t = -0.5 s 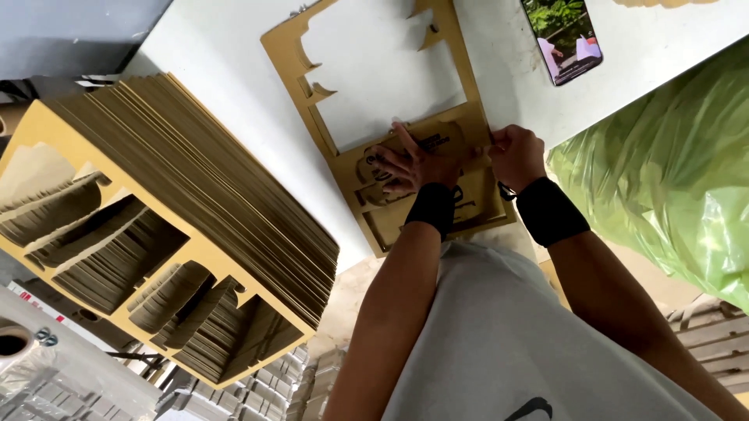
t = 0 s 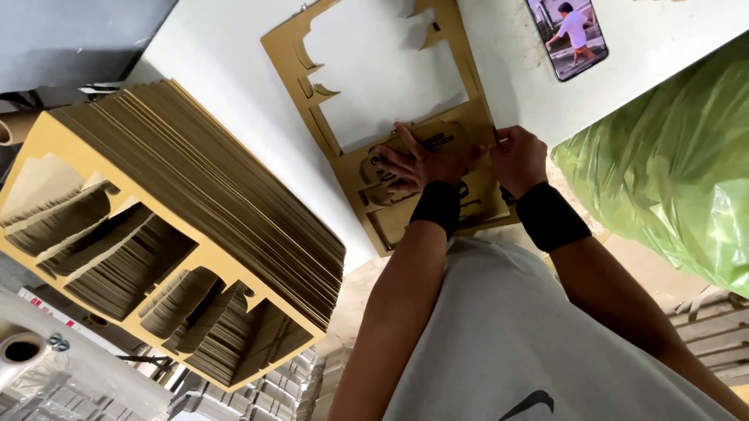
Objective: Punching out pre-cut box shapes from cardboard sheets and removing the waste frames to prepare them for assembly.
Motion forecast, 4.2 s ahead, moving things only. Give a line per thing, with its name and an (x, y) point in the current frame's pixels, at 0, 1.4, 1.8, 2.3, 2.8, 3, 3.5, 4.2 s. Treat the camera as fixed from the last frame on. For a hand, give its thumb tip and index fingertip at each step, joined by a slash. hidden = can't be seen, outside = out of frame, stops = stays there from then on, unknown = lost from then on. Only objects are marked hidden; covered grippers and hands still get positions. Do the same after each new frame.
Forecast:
right hand: (495, 146)/(498, 136) (493, 152)/(494, 147) (495, 146)/(494, 142) (485, 155)/(486, 157) (485, 150)/(500, 145) (486, 148)/(500, 139) (489, 147)/(496, 141) (484, 162)/(487, 153)

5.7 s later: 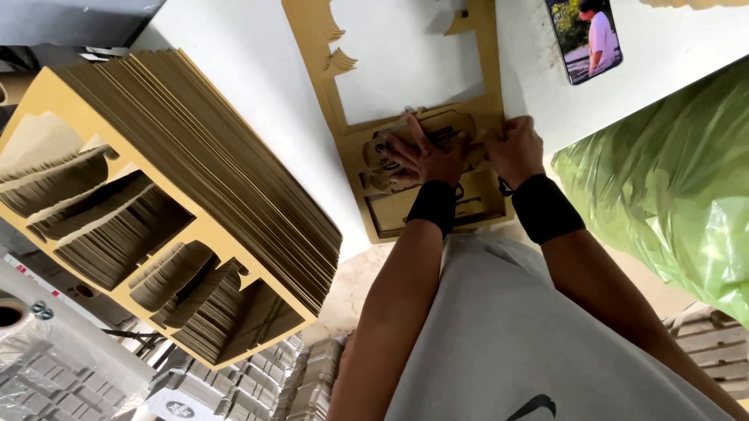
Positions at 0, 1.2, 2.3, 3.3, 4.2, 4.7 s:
brown die-cut cardboard waste frame: (404, 119) (421, 114) (385, 93) outside (534, 326) (511, 346)
left hand: (463, 134)/(406, 114) (461, 139)/(406, 118) (330, 127)/(314, 109) outside (479, 399)/(465, 384) (441, 394)/(413, 379)
right hand: (488, 132)/(508, 130) (499, 117)/(492, 139) (507, 88)/(482, 115) (649, 258)/outside (616, 279)/(634, 260) (633, 314)/(647, 300)

